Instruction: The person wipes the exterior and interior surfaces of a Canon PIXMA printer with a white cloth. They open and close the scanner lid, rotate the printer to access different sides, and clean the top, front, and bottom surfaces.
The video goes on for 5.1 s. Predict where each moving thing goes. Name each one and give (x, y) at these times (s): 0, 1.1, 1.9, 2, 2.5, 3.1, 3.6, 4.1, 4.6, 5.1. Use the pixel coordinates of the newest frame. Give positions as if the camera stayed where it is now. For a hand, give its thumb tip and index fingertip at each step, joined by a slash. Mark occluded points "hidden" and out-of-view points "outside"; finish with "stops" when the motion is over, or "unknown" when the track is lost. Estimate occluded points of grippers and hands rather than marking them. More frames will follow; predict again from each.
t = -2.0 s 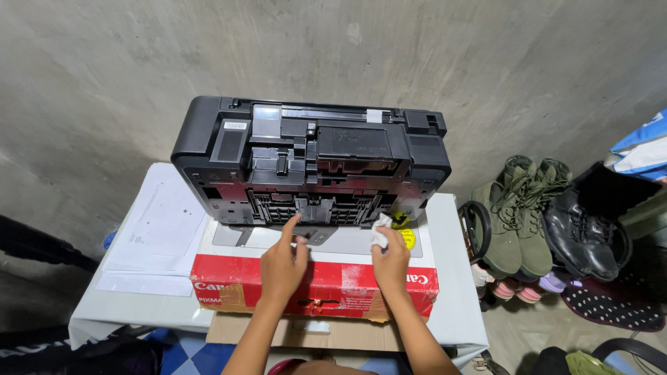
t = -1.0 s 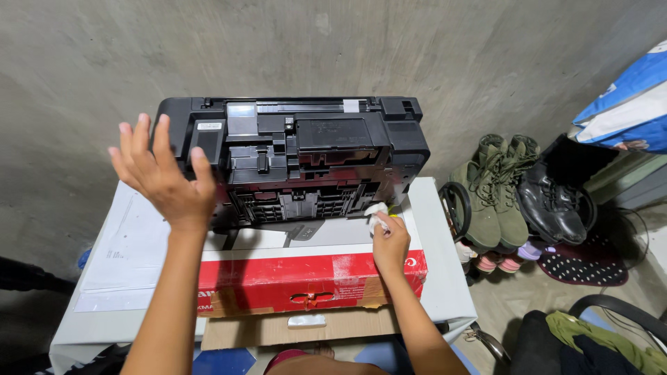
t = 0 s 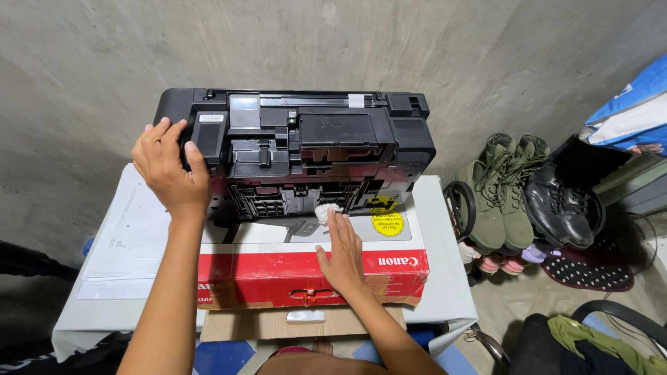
white cloth: (327, 214) (388, 217) (408, 207) (420, 191) (426, 181) (414, 189) (421, 185) (386, 172) (332, 176) (309, 182)
right hand: (319, 247)/(333, 208) (389, 217)/(391, 217) (416, 200)/(416, 197) (421, 192)/(421, 188) (429, 177)/(419, 185) (422, 188)/(416, 185) (432, 188)/(421, 188) (372, 180)/(383, 162) (325, 186)/(327, 178) (307, 194)/(309, 180)

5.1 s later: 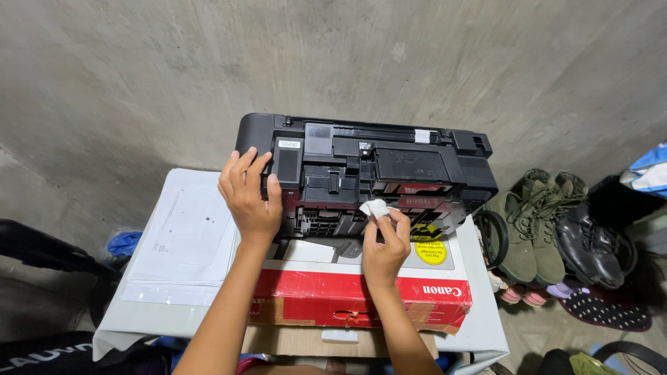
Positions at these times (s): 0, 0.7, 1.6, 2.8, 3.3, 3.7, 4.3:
white cloth: (375, 209) (334, 213) (272, 244) (274, 217) (271, 216) (269, 212) (276, 215)
left hand: (273, 176)/(267, 156) (263, 182)/(263, 161) (272, 247)/(271, 236) (293, 224)/(286, 215) (286, 236)/(283, 219) (277, 225)/(275, 217) (281, 238)/(268, 218)
right hand: (371, 221)/(375, 207) (332, 221)/(343, 205) (277, 266)/(273, 238) (399, 135)/(412, 121) (401, 134)/(410, 124) (404, 133)/(412, 125) (405, 135)/(417, 122)

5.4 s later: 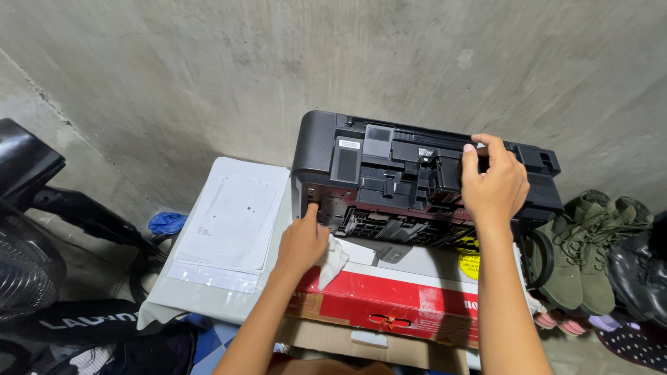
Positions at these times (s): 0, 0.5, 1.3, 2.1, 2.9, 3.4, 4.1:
white cloth: (332, 259) (333, 258) (318, 232) (319, 242) (323, 240) (307, 233) (291, 203)
left hand: (323, 225)/(315, 209) (318, 231)/(315, 207) (322, 232)/(319, 223) (313, 240)/(308, 236) (320, 227)/(320, 232) (293, 224)/(297, 219) (310, 216)/(296, 200)

